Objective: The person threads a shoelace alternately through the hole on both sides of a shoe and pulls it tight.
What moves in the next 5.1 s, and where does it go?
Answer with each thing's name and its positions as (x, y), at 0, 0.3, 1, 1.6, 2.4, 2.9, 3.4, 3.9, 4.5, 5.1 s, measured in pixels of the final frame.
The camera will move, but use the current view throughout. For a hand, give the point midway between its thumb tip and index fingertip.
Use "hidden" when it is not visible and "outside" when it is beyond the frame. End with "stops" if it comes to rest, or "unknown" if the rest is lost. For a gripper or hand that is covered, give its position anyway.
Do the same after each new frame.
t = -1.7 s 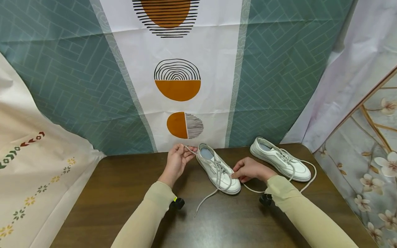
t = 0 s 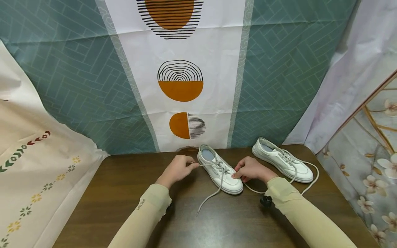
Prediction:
left hand: (195, 164) (185, 158) (183, 163) (191, 164) (192, 158) (191, 158) (190, 158) (199, 158) (202, 149) (210, 153)
right hand: (233, 175) (233, 175) (233, 175) (233, 176) (207, 187) (208, 200) (205, 196) (212, 157) (215, 155) (217, 159)

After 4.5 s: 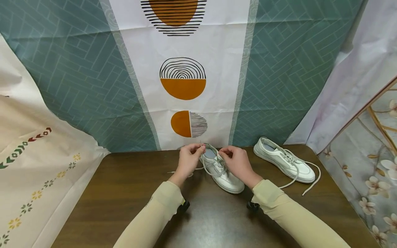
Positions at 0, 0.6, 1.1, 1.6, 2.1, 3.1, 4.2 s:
white shoelace: (215, 163) (216, 165) (217, 165) (220, 166) (220, 166) (223, 159) (222, 161)
left hand: (204, 148) (211, 152) (213, 152) (214, 156) (216, 159) (210, 160) (213, 159)
right hand: (217, 154) (218, 158) (218, 157) (221, 154) (221, 155) (238, 135) (230, 147)

